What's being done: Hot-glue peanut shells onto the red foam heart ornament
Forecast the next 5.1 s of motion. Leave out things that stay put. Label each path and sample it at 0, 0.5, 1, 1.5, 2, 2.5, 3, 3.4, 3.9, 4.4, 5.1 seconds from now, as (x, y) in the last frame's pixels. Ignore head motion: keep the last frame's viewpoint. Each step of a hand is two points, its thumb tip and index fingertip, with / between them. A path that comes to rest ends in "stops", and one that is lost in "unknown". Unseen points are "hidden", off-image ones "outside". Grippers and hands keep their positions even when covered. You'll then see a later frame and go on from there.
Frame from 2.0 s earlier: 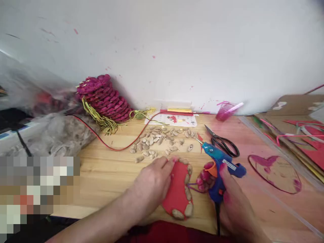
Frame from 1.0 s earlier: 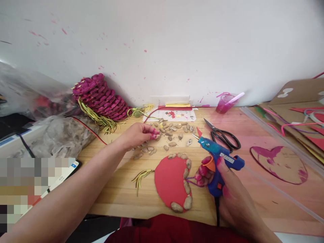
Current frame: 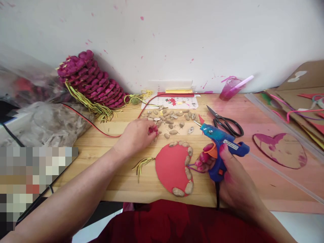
blue hot glue gun: (221, 144) (221, 145) (221, 145) (213, 150) (211, 155) (224, 147) (223, 145) stops
peanut shell: (157, 132) (163, 147) (160, 149) hidden hidden hidden hidden hidden hidden hidden hidden
left hand: (155, 132)/(155, 132) (159, 145)/(160, 147) (156, 147)/(156, 153) (155, 161)/(160, 145) (155, 152)/(158, 143) (160, 133)/(162, 135) (167, 131)/(170, 131) (149, 117)/(147, 125) (154, 116)/(160, 117) (156, 118)/(161, 122) (156, 119)/(159, 119)
right hand: (221, 143)/(209, 149) (220, 142)/(209, 149) (219, 142)/(208, 148) (210, 150)/(201, 157) (212, 156)/(198, 162) (226, 146)/(210, 151) (222, 145)/(209, 151) stops

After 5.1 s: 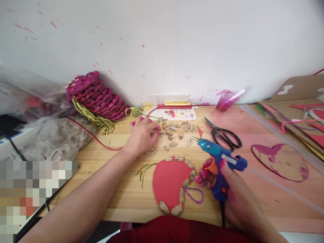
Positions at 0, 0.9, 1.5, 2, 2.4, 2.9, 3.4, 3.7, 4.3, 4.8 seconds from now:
blue hot glue gun: (220, 157) (220, 157) (220, 158) (220, 157) (221, 158) (220, 158) (221, 160) (220, 160) (222, 163) (225, 210)
peanut shell: hidden (153, 136) (159, 146) (165, 155) (167, 158) (166, 157) (169, 158) (168, 158) (169, 156) (160, 171)
left hand: (155, 131)/(159, 131) (157, 137)/(158, 137) (156, 140)/(157, 142) (161, 155)/(161, 156) (165, 160)/(165, 159) (163, 155)/(167, 156) (165, 158)/(167, 160) (165, 159)/(166, 161) (169, 160)/(168, 157) (158, 177)/(155, 176)
right hand: (219, 159)/(208, 164) (219, 159)/(208, 164) (220, 160)/(209, 165) (220, 159)/(210, 165) (220, 160)/(209, 165) (221, 159)/(209, 165) (220, 160)/(209, 166) (221, 160)/(209, 167) (220, 166)/(207, 171) (223, 226)/(204, 228)

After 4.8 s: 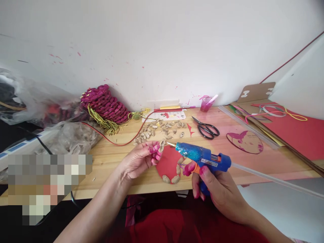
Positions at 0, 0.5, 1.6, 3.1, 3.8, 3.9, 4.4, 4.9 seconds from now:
blue hot glue gun: (201, 159) (203, 168) (203, 168) (203, 169) (204, 176) stops
peanut shell: (162, 146) (163, 155) (164, 157) (163, 157) (162, 153) stops
left hand: (161, 147)/(158, 151) (162, 156)/(159, 157) (163, 158)/(161, 158) (162, 158)/(162, 158) (161, 156)/(159, 156) (160, 156)/(158, 157) (161, 157)/(160, 154) (160, 157)/(158, 157)
right hand: (200, 165)/(191, 175) (199, 177)/(195, 193) (199, 177)/(200, 204) (198, 178)/(195, 195) (200, 186)/(203, 209) (199, 186)/(200, 208) (199, 187)/(202, 210) (199, 186)/(206, 214)

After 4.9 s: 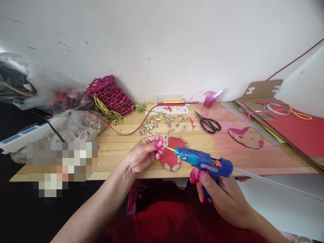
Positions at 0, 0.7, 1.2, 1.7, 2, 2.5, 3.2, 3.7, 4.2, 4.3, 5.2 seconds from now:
blue hot glue gun: (203, 162) (203, 160) (207, 146) (196, 129) (196, 130) stops
peanut shell: (166, 141) (166, 141) (167, 134) (167, 137) (168, 137) hidden hidden hidden hidden hidden (168, 137)
left hand: (164, 144)/(161, 145) (165, 143)/(161, 145) (166, 137)/(163, 135) (164, 136)/(166, 139) stops
right hand: (199, 170)/(204, 195) (198, 169)/(204, 195) (203, 149)/(196, 161) (198, 127)/(189, 136) (196, 129)/(187, 137) stops

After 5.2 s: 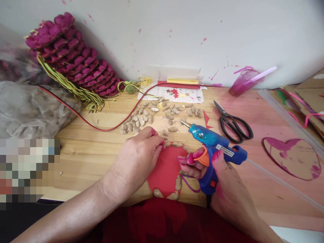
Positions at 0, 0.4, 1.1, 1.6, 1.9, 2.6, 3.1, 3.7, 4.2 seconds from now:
left hand: (159, 143)/(161, 148) (159, 144)/(161, 148) (158, 144)/(164, 145) (155, 158)/(168, 148) (159, 156)/(167, 147) (167, 158)/(168, 152) (168, 159)/(167, 156) (168, 159)/(167, 156) (166, 158)/(167, 152)
right hand: (214, 149)/(196, 155) (213, 149)/(196, 154) (216, 150)/(197, 155) (213, 151)/(195, 156) (209, 151)/(200, 156) (211, 150)/(198, 151) (213, 152)/(199, 148) (215, 153)/(198, 152) (219, 151)/(201, 154)

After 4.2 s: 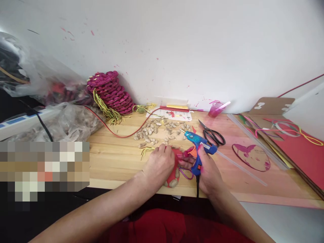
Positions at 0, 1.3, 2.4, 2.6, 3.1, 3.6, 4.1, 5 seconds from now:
blue hot glue gun: (200, 145) (200, 144) (213, 154) (213, 153) (212, 151) (210, 149) (213, 150) (213, 151)
peanut shell: hidden (166, 148) (182, 151) stops
left hand: (167, 157)/(168, 153) (163, 184)/(161, 154) (158, 180)/(172, 155) (159, 179)/(171, 154) (164, 175)/(168, 151) (153, 146)/(154, 146) (150, 138)/(150, 140) (162, 135)/(162, 136)
right hand: (198, 143)/(190, 149) (199, 144)/(191, 145) (211, 151)/(202, 155) (210, 151)/(202, 155) (208, 150)/(201, 154) (205, 147)/(205, 153) (211, 150)/(204, 155) (212, 150)/(204, 155)

